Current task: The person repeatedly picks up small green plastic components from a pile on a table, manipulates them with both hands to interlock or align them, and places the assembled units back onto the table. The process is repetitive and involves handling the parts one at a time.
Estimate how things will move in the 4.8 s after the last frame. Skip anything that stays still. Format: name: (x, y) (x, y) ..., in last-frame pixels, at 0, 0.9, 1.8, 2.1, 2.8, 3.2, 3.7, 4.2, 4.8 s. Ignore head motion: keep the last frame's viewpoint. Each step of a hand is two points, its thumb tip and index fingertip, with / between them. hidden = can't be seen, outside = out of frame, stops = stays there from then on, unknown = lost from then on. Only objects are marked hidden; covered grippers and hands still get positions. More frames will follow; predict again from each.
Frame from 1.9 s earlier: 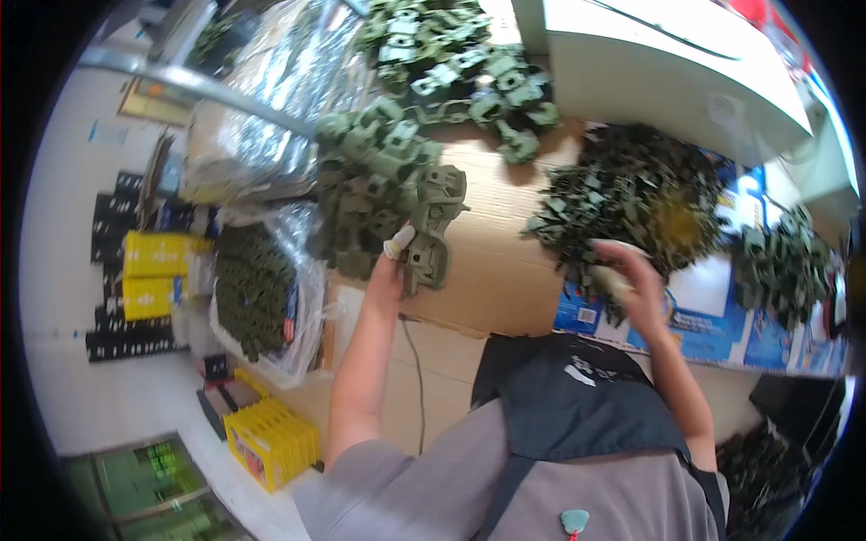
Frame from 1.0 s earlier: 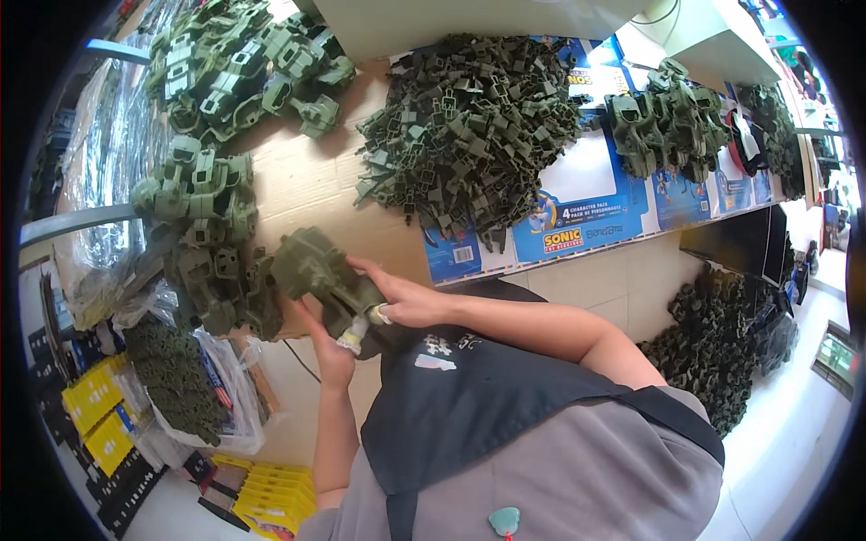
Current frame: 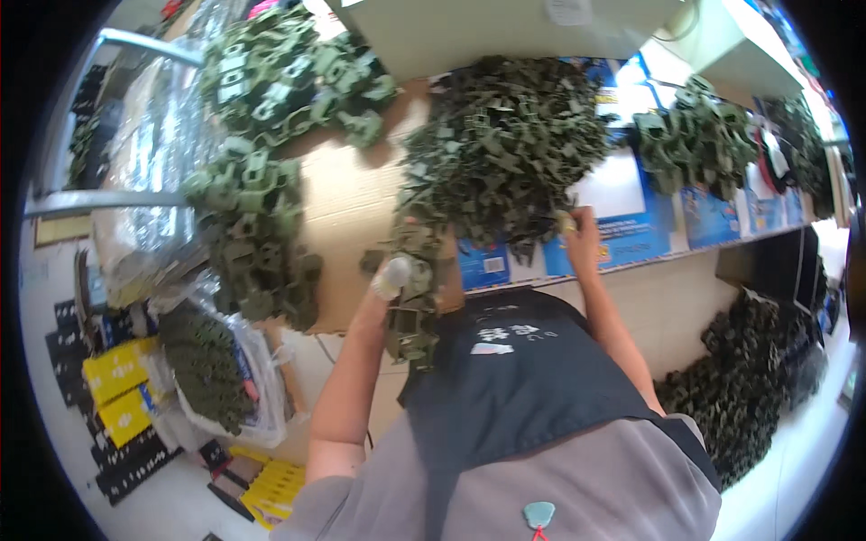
green plastic toy body half: (414, 291) (443, 310) (397, 272) (417, 276) (441, 288) (465, 282) (471, 291) (461, 308) (305, 313)
small green plastic insert: (570, 216) (486, 273) hidden hidden hidden hidden hidden hidden hidden
small green plastic insert: hidden hidden hidden hidden (551, 229) (495, 309) (491, 316) hidden hidden
left hand: (389, 253)/(426, 254) (472, 303)/(472, 269) (379, 246)/(403, 250) (389, 249)/(432, 253) (415, 254)/(453, 252) (467, 245)/(486, 241) (471, 249)/(490, 254) (450, 274)/(462, 274) (262, 299)/(282, 280)
right hand: (560, 221)/(569, 216) (513, 289)/(488, 273) (577, 250)/(568, 236) (563, 245)/(550, 237) (561, 243)/(564, 234) (525, 323)/(503, 312) (519, 326)/(497, 319) (492, 333)/(476, 330) (447, 278)/(418, 250)

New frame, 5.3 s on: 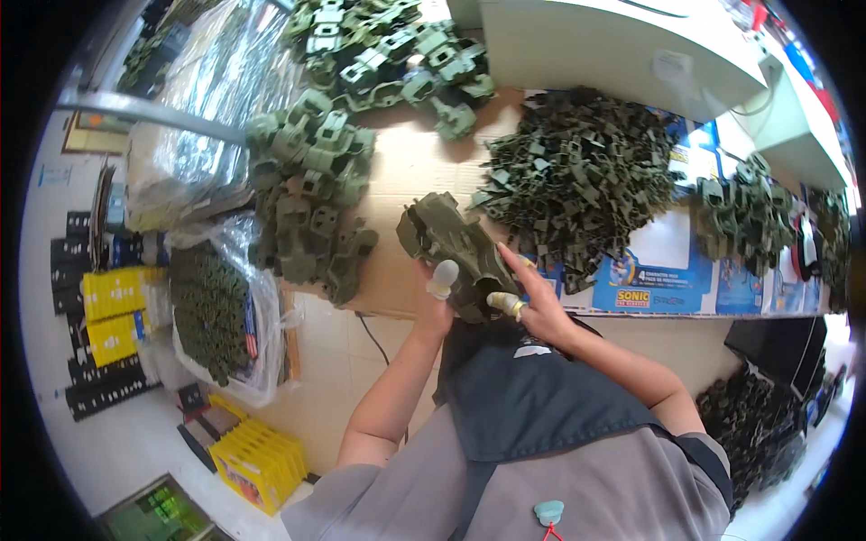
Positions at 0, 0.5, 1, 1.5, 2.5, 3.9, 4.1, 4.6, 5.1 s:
green plastic toy body half: (463, 252) (499, 234) (563, 312) (555, 322) (566, 319) (612, 320) (635, 291) (738, 222) hidden
green plastic toy body half: (425, 246) (483, 248) (553, 321) (546, 332) (552, 327) (593, 336) (619, 301) (742, 228) hidden
left hand: (441, 260)/(437, 237) (504, 245)/(485, 215) (541, 326)/(570, 289) (530, 332)/(561, 303) (544, 338)/(559, 290) (553, 340)/(568, 262) (579, 320)/(580, 238) (303, 254)/(277, 237) (307, 275)/(332, 243)
right hand: (495, 300)/(502, 246) (547, 277)/(527, 253) (577, 335)/(569, 295) (574, 338)/(559, 310) (571, 340)/(560, 276) (629, 349)/(647, 297) (653, 333)/(667, 293) (748, 240)/(767, 230) (475, 257)/(438, 187)

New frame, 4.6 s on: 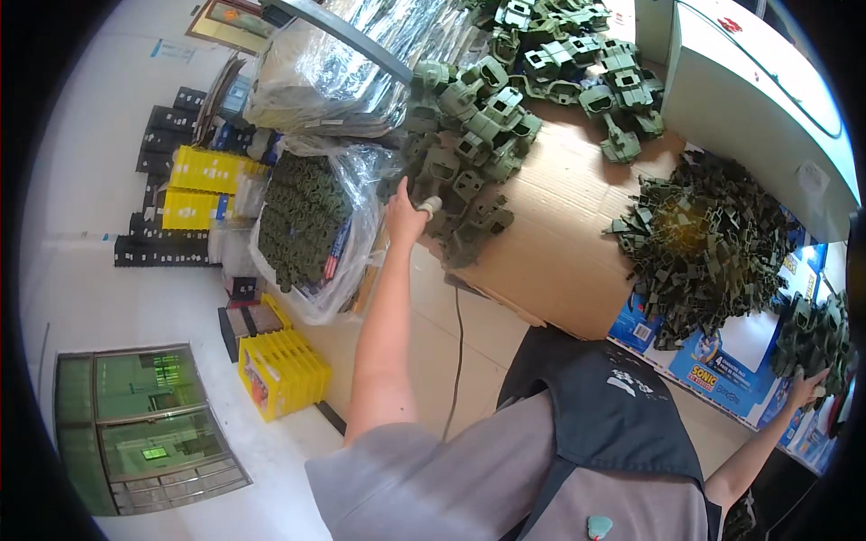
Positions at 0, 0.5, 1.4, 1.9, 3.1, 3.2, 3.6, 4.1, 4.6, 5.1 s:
green plastic toy body half: hidden (522, 208) (619, 292) stops
green plastic toy body half: hidden hidden (546, 274) (616, 314) (627, 365) (622, 361) (612, 318) (606, 328) (617, 353) (609, 358)
small green plastic insert: hidden hidden hidden (694, 337) (661, 352) (659, 351) hidden hidden hidden hidden
small green plastic insert: hidden hidden hidden hidden hidden hidden (709, 331) (696, 338) (628, 386) (617, 385)
left hand: (430, 208)/(409, 182) (442, 230)/(481, 211) (529, 300)/(560, 277) (620, 286)/(634, 286) (645, 378)/(656, 343) (642, 375)/(652, 341) (625, 294)/(632, 285) (613, 294)/(629, 311) (643, 319)/(644, 331) (625, 321)/(636, 335)
right hand: (809, 368)/(827, 366) (606, 280)/(608, 205) (618, 318)/(628, 291) (684, 350)/(692, 342) (671, 372)/(667, 352) (668, 371)/(663, 349) (710, 336)/(721, 325) (695, 348)/(700, 334) (638, 408)/(635, 390) (627, 404)/(627, 396)

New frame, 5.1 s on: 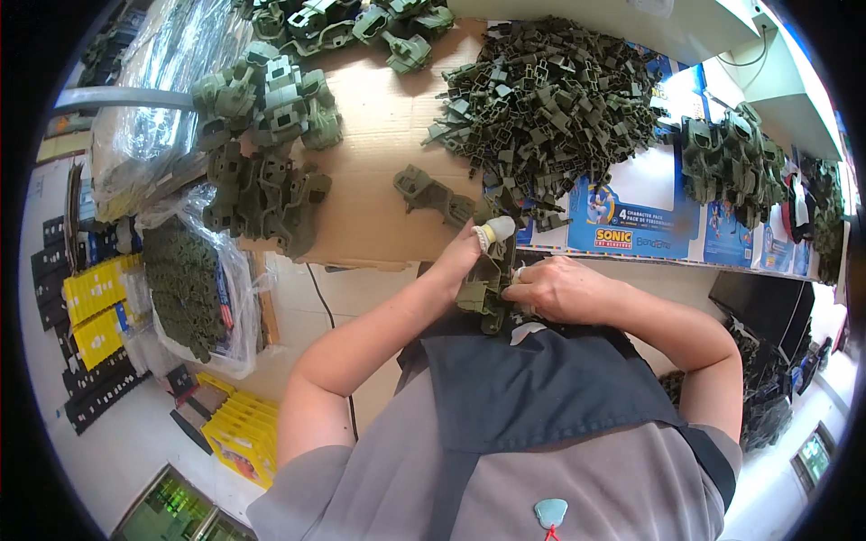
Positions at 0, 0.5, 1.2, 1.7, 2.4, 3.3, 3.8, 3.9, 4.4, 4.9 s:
green plastic toy body half: (436, 195) (436, 195) (431, 173) (416, 179) (504, 241) (515, 253) (510, 264) (509, 268) (496, 262) (513, 251)
green plastic toy body half: (491, 266) (425, 240) (396, 185) (406, 195) (498, 254) (511, 271) (502, 278) (501, 281) (490, 274) (509, 266)
left hand: (488, 221)/(510, 230) (407, 224)/(427, 222) (417, 191)/(395, 166) (430, 192)/(414, 169) (505, 253)/(527, 197) (481, 284)/(471, 218) (499, 297)/(495, 237) (498, 297)/(494, 240) (489, 291)/(483, 236) (493, 279)/(490, 221)
right hand: (530, 306)/(525, 298) (493, 256)/(465, 235) (462, 234)/(470, 168) (464, 255)/(456, 186) (549, 259)/(523, 207) (546, 270)/(544, 214) (535, 270)/(489, 218) (534, 272)/(484, 228) (517, 287)/(479, 219) (528, 262)/(484, 199)

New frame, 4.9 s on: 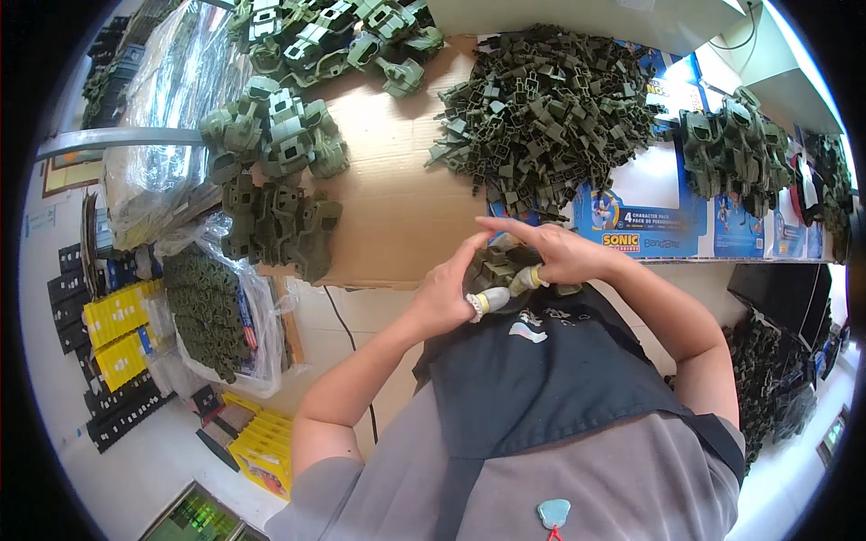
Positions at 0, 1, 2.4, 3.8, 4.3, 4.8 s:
green plastic toy body half: (511, 268) (377, 253) (686, 228) hidden hidden hidden
green plastic toy body half: (511, 281) (379, 269) (684, 245) hidden hidden hidden
green plastic toy body half: hidden hidden hidden (192, 131) (337, 157) (508, 188)
left hand: (498, 295)/(491, 238) (364, 277)/(364, 235) (198, 253)/(205, 231) (202, 165)/(176, 148) (326, 197)/(335, 174) (511, 216)/(485, 173)
right hand: (530, 276)/(482, 219) (400, 272)/(376, 221) (692, 283)/(703, 272) (655, 148)/(663, 133) (629, 151)/(639, 136) (634, 179)/(645, 163)

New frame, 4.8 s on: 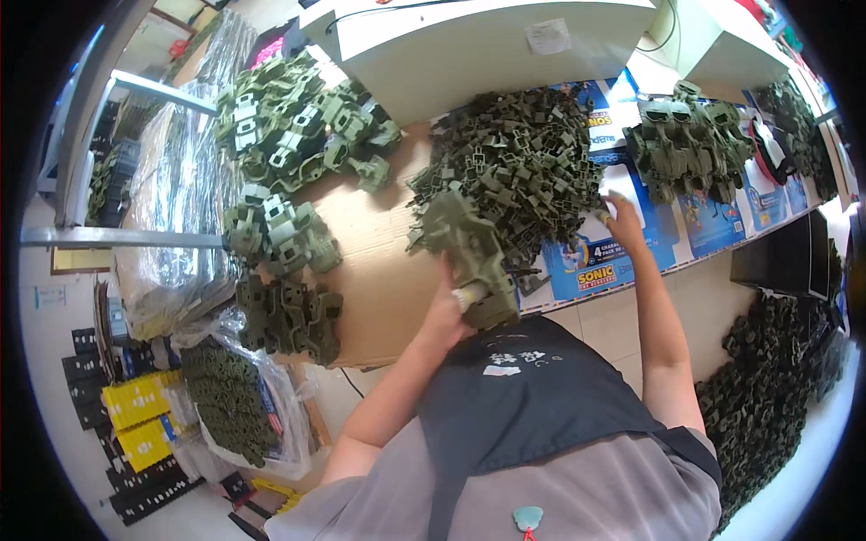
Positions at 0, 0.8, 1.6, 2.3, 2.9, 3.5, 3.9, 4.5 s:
green plastic toy body half: (470, 260) (429, 296) stops
green plastic toy body half: hidden (356, 334) (411, 313) (446, 355) (454, 356) (425, 323) (454, 333) (458, 344)
small green plastic insert: hidden hidden (599, 208) (485, 318) (489, 332) hidden hidden hidden
small green plastic insert: hidden hidden hidden hidden hidden (581, 229) (486, 346) (474, 363)
left hand: (476, 283)/(451, 250) (389, 354)/(347, 329) (398, 296)/(427, 274) (468, 338)/(472, 311) (475, 361)/(478, 328) (404, 295)/(436, 296) (437, 299)/(466, 301) (442, 311)/(468, 310)
right hand: (590, 214)/(597, 195) (441, 351)/(444, 279) (596, 223)/(603, 220) (509, 328)/(490, 314) (507, 343)/(493, 329) (584, 238)/(579, 223) (517, 349)/(503, 339) (495, 368)/(480, 364)

